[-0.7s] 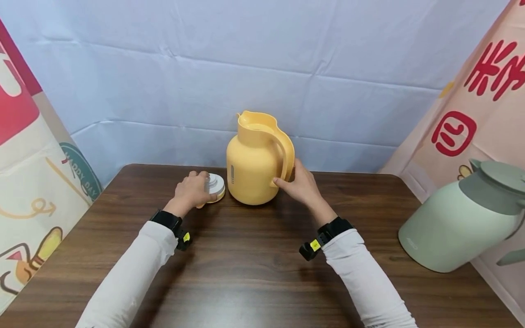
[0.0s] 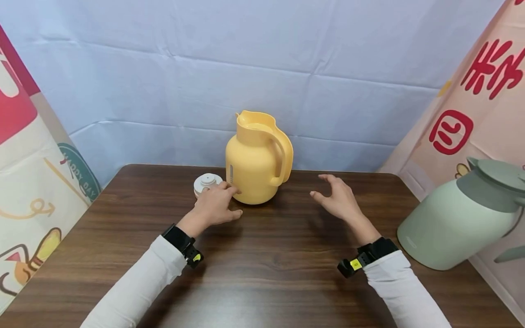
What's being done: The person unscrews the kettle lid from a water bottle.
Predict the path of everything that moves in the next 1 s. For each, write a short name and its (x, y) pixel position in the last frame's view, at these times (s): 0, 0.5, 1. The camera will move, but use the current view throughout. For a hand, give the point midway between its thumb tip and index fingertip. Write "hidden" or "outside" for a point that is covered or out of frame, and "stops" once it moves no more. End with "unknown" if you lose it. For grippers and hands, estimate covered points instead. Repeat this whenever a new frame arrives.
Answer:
left hand: (248, 202) (268, 217) (287, 220)
right hand: (321, 183) (348, 192) (389, 188)

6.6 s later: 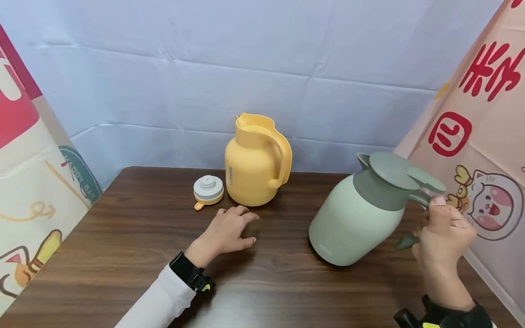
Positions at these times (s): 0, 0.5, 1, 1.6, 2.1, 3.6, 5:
green thermos kettle: (362, 213) (336, 217) (308, 223) (285, 220) (280, 224) stops
green kettle lid with white stopper: (398, 171) (362, 173) (324, 177) (297, 172) (291, 176) stops
left hand: (264, 229) (244, 229) (227, 234) (211, 240) (209, 244) (228, 218) (288, 179)
right hand: (436, 208) (402, 208) (368, 206) (342, 201) (336, 202) (332, 209) (331, 210)

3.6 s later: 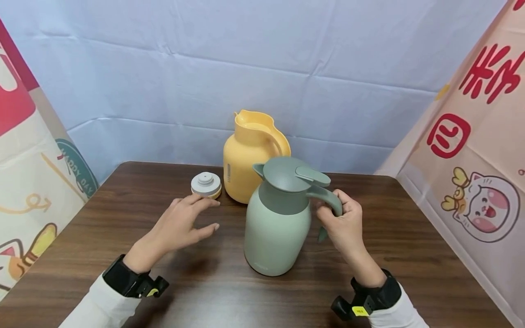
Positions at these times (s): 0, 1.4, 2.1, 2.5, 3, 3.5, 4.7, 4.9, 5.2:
left hand: (225, 216) (286, 177) (309, 180) (311, 180) (309, 173) (304, 164) (327, 161) (325, 160) (319, 155)

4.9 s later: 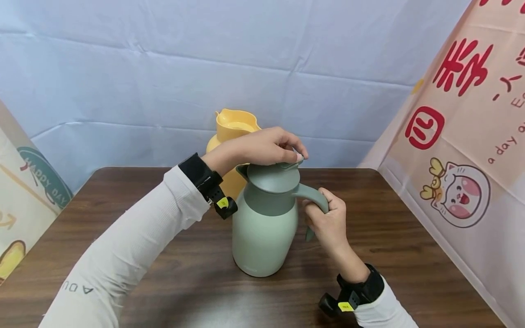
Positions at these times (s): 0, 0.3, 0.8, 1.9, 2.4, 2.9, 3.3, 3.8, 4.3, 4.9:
left hand: (308, 159) (303, 154) (285, 149) (245, 160) (245, 181) (254, 195) (269, 205) (277, 207) (274, 212) (293, 194)

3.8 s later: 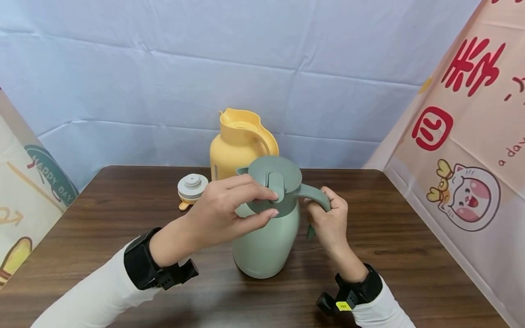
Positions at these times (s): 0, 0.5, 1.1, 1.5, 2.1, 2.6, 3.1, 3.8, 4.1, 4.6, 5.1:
left hand: (281, 207) (277, 211) (297, 193) (304, 195) (300, 193) (303, 191) (308, 185) (305, 186) (292, 183) (293, 179) (291, 176)

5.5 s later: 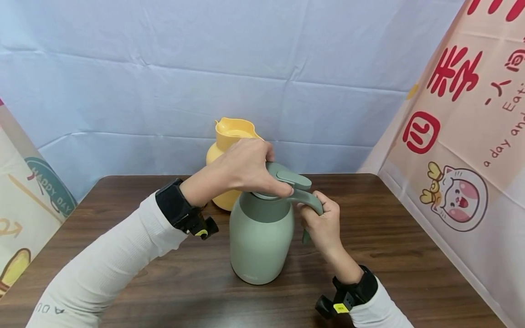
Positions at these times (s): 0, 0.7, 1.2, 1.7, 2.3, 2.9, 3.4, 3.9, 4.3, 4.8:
green kettle lid with white stopper: (272, 179) (271, 178) (271, 174) (268, 164) (255, 167) (222, 191) (207, 211) (201, 227) (201, 235) (198, 245)
left hand: (280, 179) (283, 178) (279, 172) (287, 162) (272, 165) (238, 189) (223, 212) (216, 225) (216, 234) (212, 245)

